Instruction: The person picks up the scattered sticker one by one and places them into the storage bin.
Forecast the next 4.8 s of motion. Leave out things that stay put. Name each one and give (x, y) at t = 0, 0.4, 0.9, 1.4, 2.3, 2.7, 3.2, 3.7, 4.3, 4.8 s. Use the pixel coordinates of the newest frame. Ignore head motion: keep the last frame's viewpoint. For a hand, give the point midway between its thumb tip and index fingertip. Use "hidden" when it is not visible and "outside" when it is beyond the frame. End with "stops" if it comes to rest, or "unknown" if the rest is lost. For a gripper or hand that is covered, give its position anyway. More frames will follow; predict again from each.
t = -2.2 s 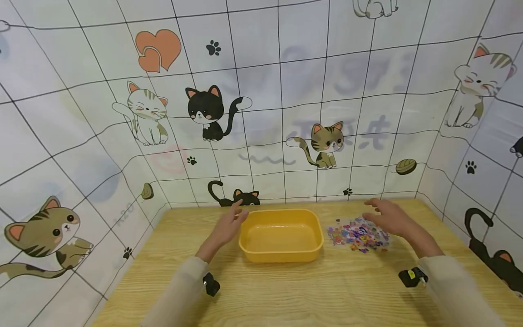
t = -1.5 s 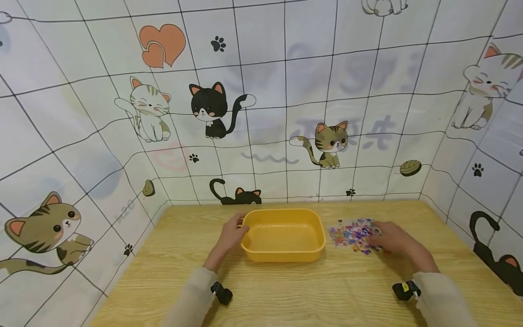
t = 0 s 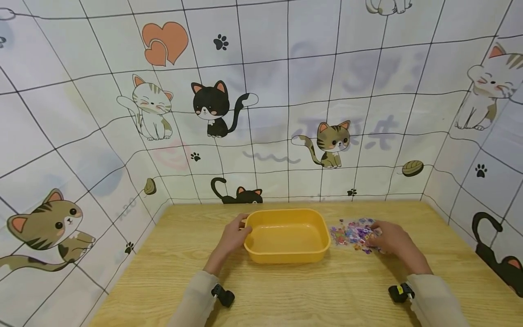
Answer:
clear sticker sheet with dark purple figure: (362, 233) (363, 233) (366, 231) (365, 225) (341, 208) (323, 212) (304, 224) (290, 228) (286, 237) (285, 241)
right hand: (373, 234) (379, 240) (385, 233) (385, 219) (357, 201) (338, 200) (315, 210) (298, 215) (297, 221) (302, 226)

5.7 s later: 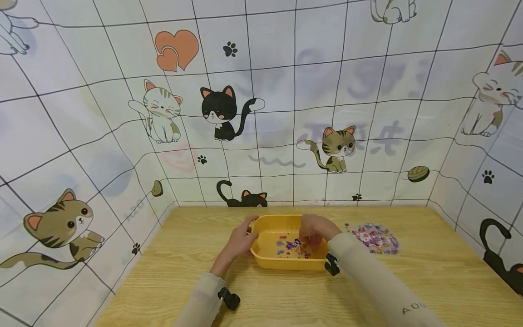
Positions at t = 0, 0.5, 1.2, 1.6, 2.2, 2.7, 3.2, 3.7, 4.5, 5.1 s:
right hand: (307, 241) (305, 241) (312, 222) (336, 210) (368, 224) (377, 234) (378, 240) (378, 241) (383, 242) (388, 239)

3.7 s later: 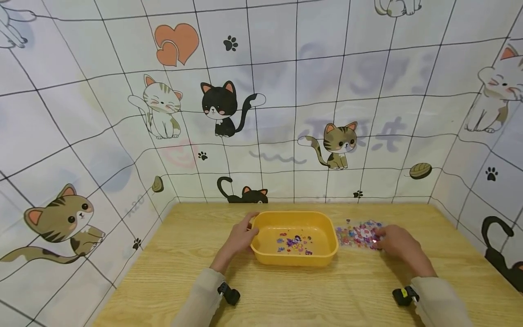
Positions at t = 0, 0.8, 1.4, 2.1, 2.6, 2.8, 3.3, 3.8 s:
clear sticker sheet with pink and blue shapes: (365, 233) (365, 232) (365, 234) (369, 232) (369, 228) (371, 225) (371, 220) (368, 215)
right hand: (379, 239) (383, 240) (389, 236) (391, 237) (393, 235) (394, 227) (395, 223) (393, 214)

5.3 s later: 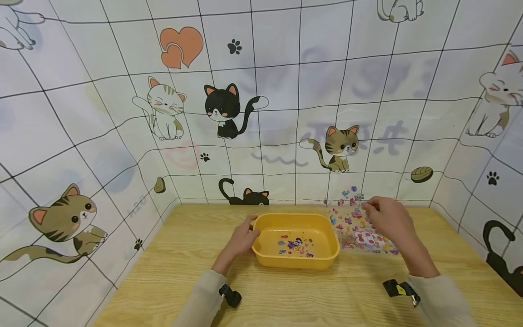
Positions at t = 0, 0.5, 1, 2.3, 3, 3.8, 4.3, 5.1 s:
clear sticker sheet with pink and blue shapes: (346, 210) (331, 215) (315, 222) (307, 240) (303, 243) (295, 242) (291, 243) (291, 244)
right hand: (367, 207) (350, 210) (328, 214) (321, 233) (316, 242) (313, 234) (313, 243) (312, 245)

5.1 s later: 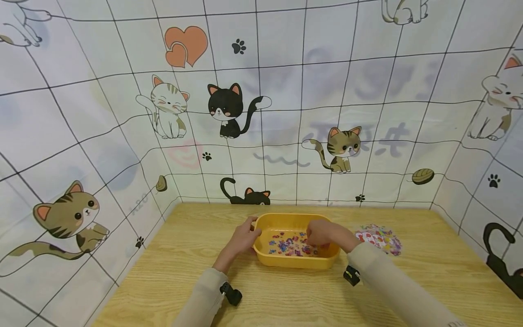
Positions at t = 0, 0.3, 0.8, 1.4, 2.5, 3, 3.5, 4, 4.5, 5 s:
right hand: (313, 245) (310, 233) (334, 216) (367, 230) (389, 245) stops

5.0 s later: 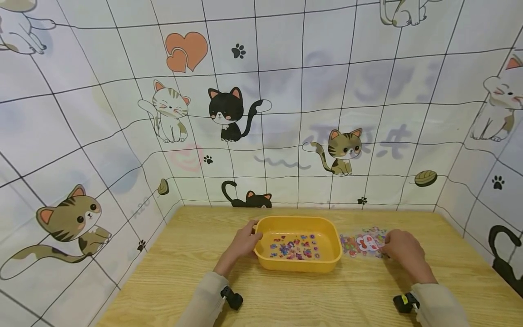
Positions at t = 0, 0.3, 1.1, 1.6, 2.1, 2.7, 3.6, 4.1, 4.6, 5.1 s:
clear sticker sheet with white and red figure: (368, 243) (368, 243) (368, 244) (368, 244) (368, 245) (370, 245) (369, 244) (372, 245) (371, 235) (372, 223)
right hand: (389, 251) (390, 251) (395, 251) (397, 252) (396, 252) (398, 243) (399, 251) (403, 239) (404, 225) (406, 213)

